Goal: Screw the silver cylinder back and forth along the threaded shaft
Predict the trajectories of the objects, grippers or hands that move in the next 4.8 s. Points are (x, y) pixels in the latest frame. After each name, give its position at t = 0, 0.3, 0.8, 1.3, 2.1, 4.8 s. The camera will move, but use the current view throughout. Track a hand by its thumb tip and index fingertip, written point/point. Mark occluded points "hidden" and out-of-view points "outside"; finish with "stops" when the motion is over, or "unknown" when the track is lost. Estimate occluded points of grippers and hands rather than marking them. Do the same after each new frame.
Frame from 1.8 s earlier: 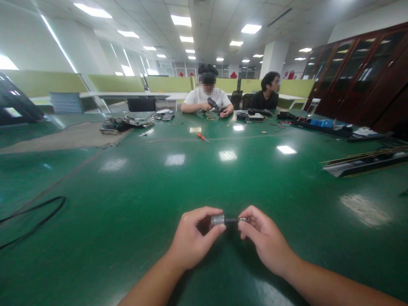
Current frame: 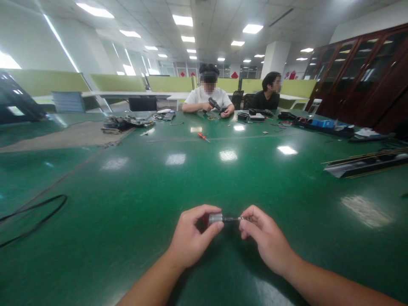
right hand: (240, 220)/(242, 225) (241, 220)/(242, 225) (242, 220)/(243, 225) (242, 219)/(243, 225) (253, 209)/(254, 221) outside/(209, 286)

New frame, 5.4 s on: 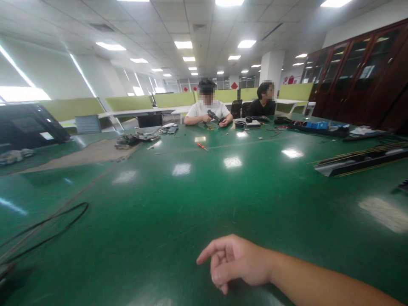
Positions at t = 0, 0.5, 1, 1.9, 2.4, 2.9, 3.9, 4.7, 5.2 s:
silver cylinder with dark threaded shaft: hidden (189, 219) (210, 229) (214, 233) stops
right hand: (211, 288)/(198, 267) (217, 260)/(213, 234) (221, 248)/(218, 220) (217, 241)/(216, 235) (217, 240)/(220, 239) (218, 241)/(222, 238) (218, 239)/(222, 237) stops

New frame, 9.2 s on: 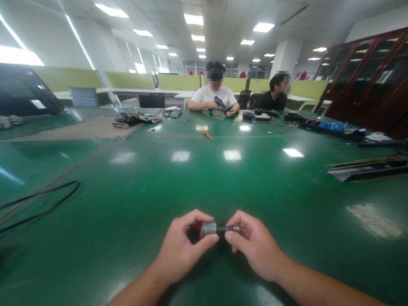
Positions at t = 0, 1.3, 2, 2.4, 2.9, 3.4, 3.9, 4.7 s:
right hand: (224, 235)/(229, 234) (226, 233)/(229, 234) (226, 231)/(230, 233) (226, 229)/(231, 233) (226, 228)/(231, 232) stops

